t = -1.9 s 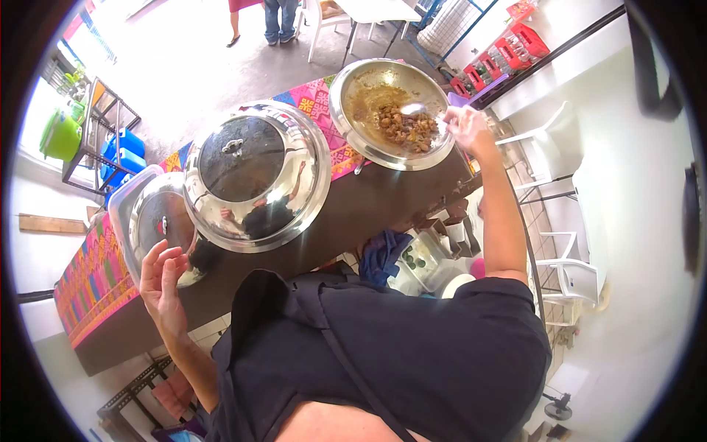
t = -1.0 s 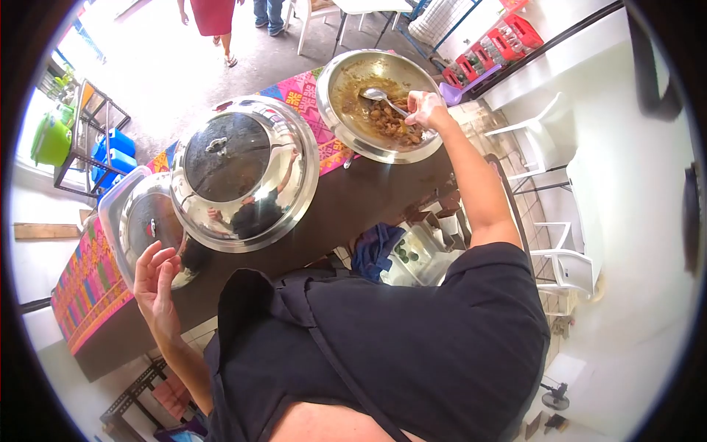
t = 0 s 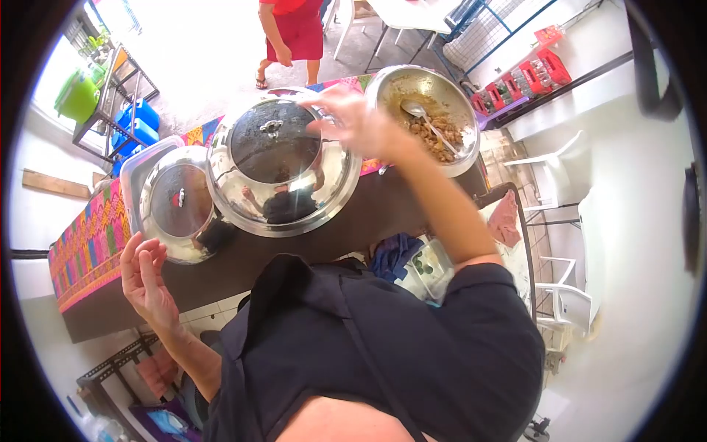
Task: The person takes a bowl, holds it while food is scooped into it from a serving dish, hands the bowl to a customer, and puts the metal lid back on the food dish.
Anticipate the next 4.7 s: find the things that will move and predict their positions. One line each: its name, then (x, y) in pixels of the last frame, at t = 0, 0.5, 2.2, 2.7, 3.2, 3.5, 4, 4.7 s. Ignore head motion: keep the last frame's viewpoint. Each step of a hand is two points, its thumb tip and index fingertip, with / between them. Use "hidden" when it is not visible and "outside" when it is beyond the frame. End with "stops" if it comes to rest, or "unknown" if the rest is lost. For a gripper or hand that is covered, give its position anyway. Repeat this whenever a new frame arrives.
metal serving spoon: (429, 124) (429, 123) (409, 120) stops
left hand: (141, 255)/(138, 235) (123, 285)/(118, 269) (145, 262)/(141, 245) (144, 259)/(141, 242) (142, 258)/(139, 242) (141, 259)/(138, 242) stops
right hand: (321, 122)/(311, 100) (461, 147)/(461, 145) (430, 151)/(430, 147) (428, 153)/(430, 146) (426, 152)/(431, 146) (426, 151)/(431, 146) (426, 152)/(432, 147) (417, 148)/(422, 146)

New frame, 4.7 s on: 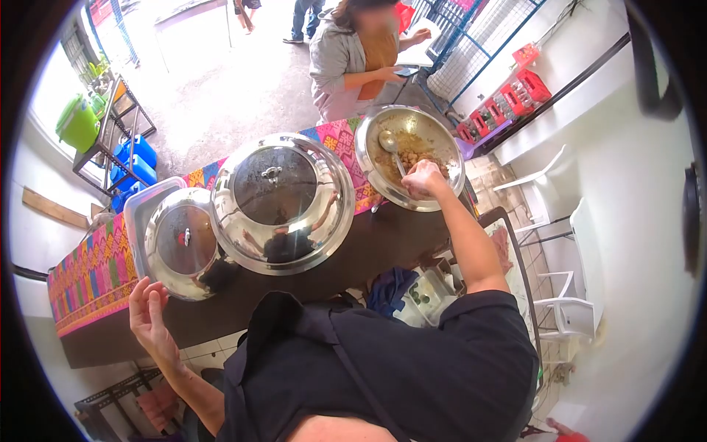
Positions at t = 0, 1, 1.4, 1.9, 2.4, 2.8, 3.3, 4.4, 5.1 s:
smaller domed metal lid with red-marked knob: (188, 243) (188, 243) (188, 243) (188, 243) (188, 243) (186, 246) (175, 251) (411, 157) (407, 158)
left hand: (151, 293)/(146, 278) (151, 294)/(146, 279) (151, 291)/(147, 276) (152, 298)/(148, 283) (109, 345)/(100, 339) (138, 297)/(132, 294) (144, 342)/(140, 339) (137, 291)/(134, 285) (146, 294)/(144, 287)
right hand: (405, 186)/(409, 183) (400, 182)/(411, 175) (388, 156)/(390, 148) (266, 186)/(271, 167) (249, 179)/(259, 149) (186, 254)/(176, 242) (168, 244)/(164, 237) (428, 119)/(437, 122) (424, 128)/(430, 131)

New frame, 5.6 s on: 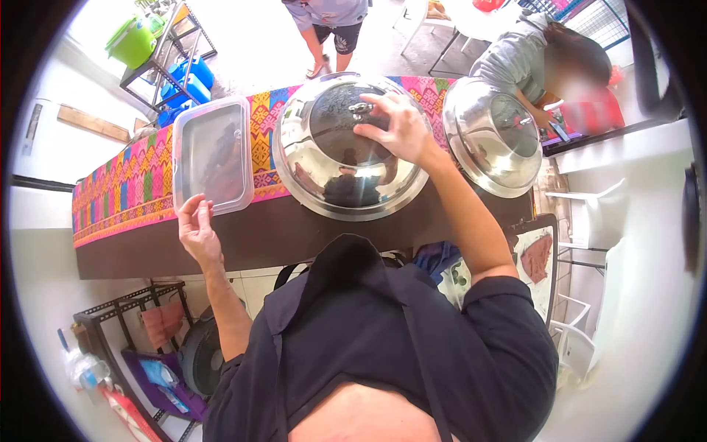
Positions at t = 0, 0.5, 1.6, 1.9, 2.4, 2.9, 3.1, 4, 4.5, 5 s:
large domed metal lid: (351, 145) (464, 63) (352, 146) stops
left hand: (202, 204)/(198, 197) (208, 222)/(206, 216) (199, 225)/(197, 218) (221, 204)/(218, 195) (311, 180)/(279, 142) (209, 190)/(199, 174) (193, 217)/(201, 206) (307, 289)/(310, 276) (294, 283)/(301, 275) (310, 244)/(307, 245)
right hand: (367, 124)/(373, 98) (488, 35)/(484, 34) (351, 116)/(361, 107) (353, 118)/(361, 107) (395, 138)/(418, 111) (467, 154)/(474, 145) (492, 171)/(488, 172) (377, 273)/(361, 264) (387, 264)/(386, 260) (393, 232)/(395, 244)

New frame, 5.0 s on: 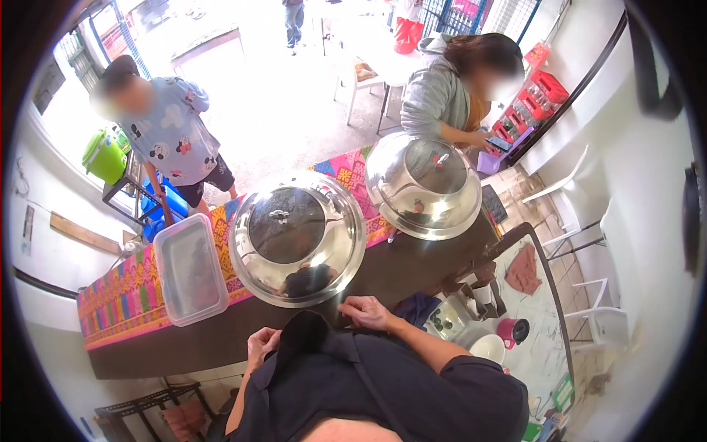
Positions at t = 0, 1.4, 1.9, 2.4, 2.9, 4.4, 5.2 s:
left hand: (279, 332)/(278, 333) (225, 323)/(237, 332) (169, 305)/(164, 301) (167, 300)/(155, 296) (284, 396)/(280, 392) (143, 325)/(136, 320) (167, 336)/(153, 326)
right hand: (342, 307)/(349, 316) (327, 316)/(327, 313) (277, 368)/(279, 361) (313, 400)/(316, 394) (341, 423)/(344, 416) (340, 300)/(344, 300) (336, 295)/(340, 298)

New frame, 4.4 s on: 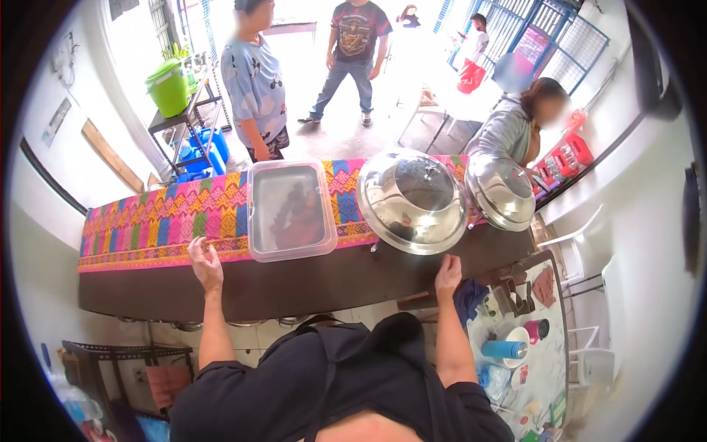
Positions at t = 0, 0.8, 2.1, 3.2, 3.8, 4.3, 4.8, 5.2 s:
left hand: (210, 247)/(203, 238) (233, 269)/(215, 254) (234, 231)/(213, 216) (223, 235)/(197, 235) (214, 237)/(198, 234) (191, 242)/(187, 234) (194, 238)/(183, 226) (190, 165)/(186, 153)

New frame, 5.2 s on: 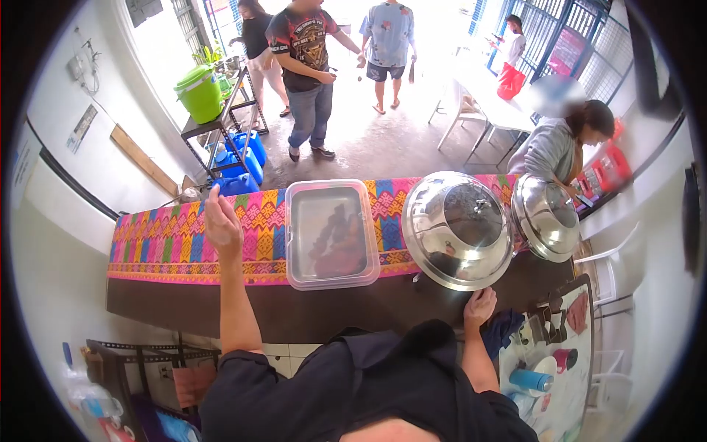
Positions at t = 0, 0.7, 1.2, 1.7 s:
left hand: (220, 198)/(215, 186) (252, 182)/(250, 174) (257, 263)/(239, 247) (221, 263)/(197, 266)

